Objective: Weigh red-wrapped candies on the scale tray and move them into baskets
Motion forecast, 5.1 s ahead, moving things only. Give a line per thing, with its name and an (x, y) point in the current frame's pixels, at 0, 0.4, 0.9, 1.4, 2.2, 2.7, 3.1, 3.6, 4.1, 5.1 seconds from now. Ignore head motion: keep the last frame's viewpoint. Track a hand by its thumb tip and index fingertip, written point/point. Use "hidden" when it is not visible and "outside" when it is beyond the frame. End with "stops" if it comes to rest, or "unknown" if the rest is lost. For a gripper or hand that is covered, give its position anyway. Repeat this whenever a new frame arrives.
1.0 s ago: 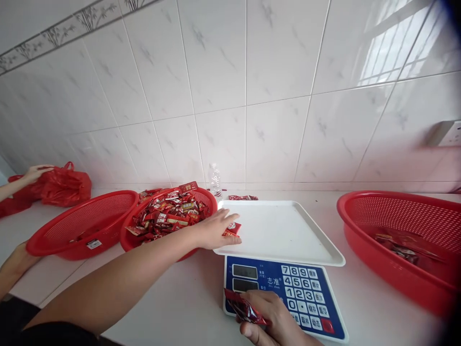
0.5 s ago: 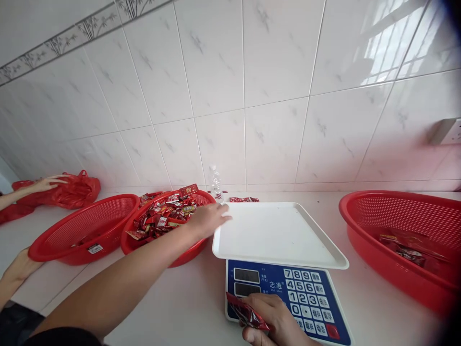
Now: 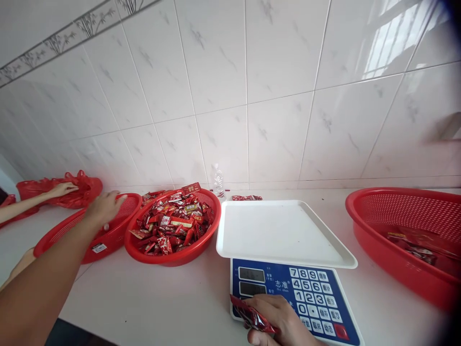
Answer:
long dark red candy: (252, 316) (254, 311) (262, 249) (262, 231) stops
small orange-red candy: hidden hidden hidden hidden (228, 206) (231, 209) (232, 211) stops
right hand: (251, 343)/(240, 330) (251, 334)/(249, 331) (271, 252)/(251, 260) (259, 275)/(243, 282) (256, 281)/(240, 289) (255, 283)/(240, 291) (254, 285)/(239, 293) (254, 289)/(238, 295) stops

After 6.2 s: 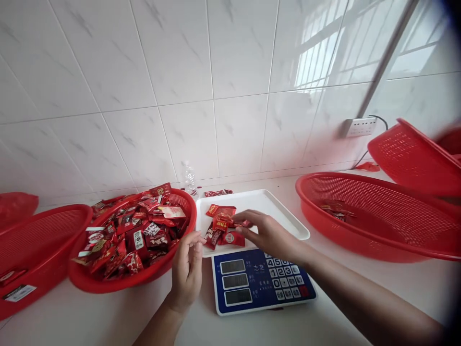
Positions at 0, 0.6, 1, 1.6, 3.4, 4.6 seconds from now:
small red candy with gold lettering: (220, 225) hidden hidden hidden (197, 240) (200, 242)
left hand: (198, 244)/(201, 235) (199, 246)/(203, 234) (200, 248)/(204, 236) (204, 245)/(209, 237) (189, 242)/(194, 241) (194, 243)/(200, 245)
right hand: (235, 229)/(229, 223) (223, 218)/(220, 217) (227, 204)/(225, 204) (221, 204)/(220, 205) unknown

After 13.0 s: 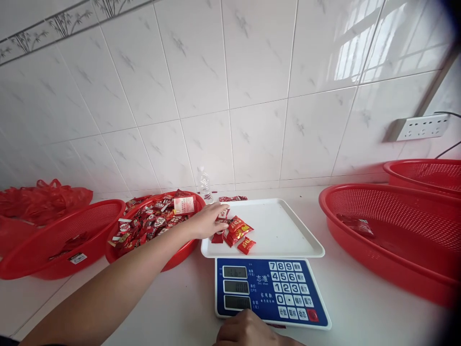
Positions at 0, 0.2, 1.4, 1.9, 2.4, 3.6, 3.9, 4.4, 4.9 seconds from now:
small red candy with gold lettering: (246, 245) (246, 245) (249, 236) (268, 264) (237, 335) (244, 294) (247, 280) (227, 206) (190, 189)
left hand: (230, 228)/(231, 208) (248, 246)/(239, 211) (254, 243)/(255, 231) (259, 263)/(279, 256) (231, 342)/(237, 311) (229, 221)/(233, 206) (220, 199)/(234, 195) (223, 207)/(235, 203) (184, 189)/(192, 188)

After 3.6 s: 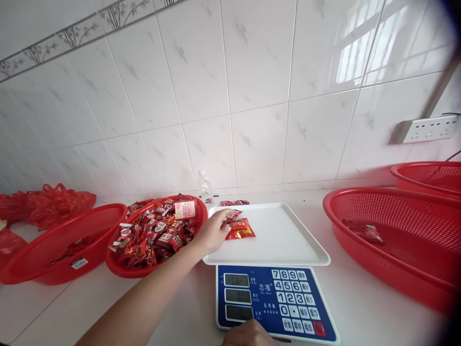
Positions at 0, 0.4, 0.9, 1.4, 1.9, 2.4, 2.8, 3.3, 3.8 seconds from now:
small red candy with gold lettering: (243, 306) (246, 291) (223, 212) (187, 195) (197, 199) (200, 199) (228, 216) (220, 209) (189, 197)
left hand: (231, 226)/(234, 210) (219, 204)/(235, 200) (223, 212)/(235, 208) (184, 194)/(192, 193) (196, 198)/(204, 196) (199, 199)/(206, 196) (231, 220)/(231, 225) (224, 210)/(227, 213) (196, 198)/(200, 192)

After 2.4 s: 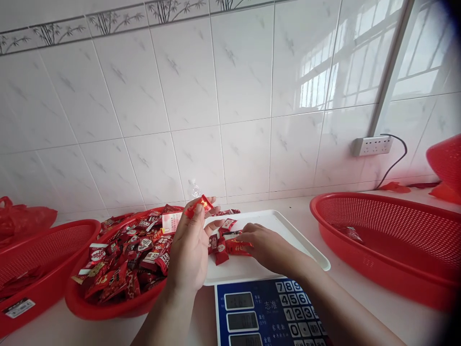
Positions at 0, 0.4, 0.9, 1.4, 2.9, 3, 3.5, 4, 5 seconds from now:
small red candy with gold lettering: (201, 205) (228, 225) (218, 218) (188, 203) (241, 234) (241, 234) (233, 224) (246, 238) (249, 232)
left hand: (200, 204)/(208, 201) (231, 229)/(231, 235) (224, 218)/(226, 222) (197, 203)/(200, 198) (231, 220)/(231, 241) (231, 220)/(230, 240) (232, 219)/(235, 221) (249, 242)/(251, 232) (243, 231)/(239, 232)
right hand: (245, 244)/(233, 248) (246, 242)/(232, 239) (242, 235)/(233, 230) (220, 233)/(223, 241) (240, 237)/(246, 254) (238, 239)/(245, 256) (247, 226)/(229, 223) (259, 225)/(244, 221) (258, 230)/(264, 235)

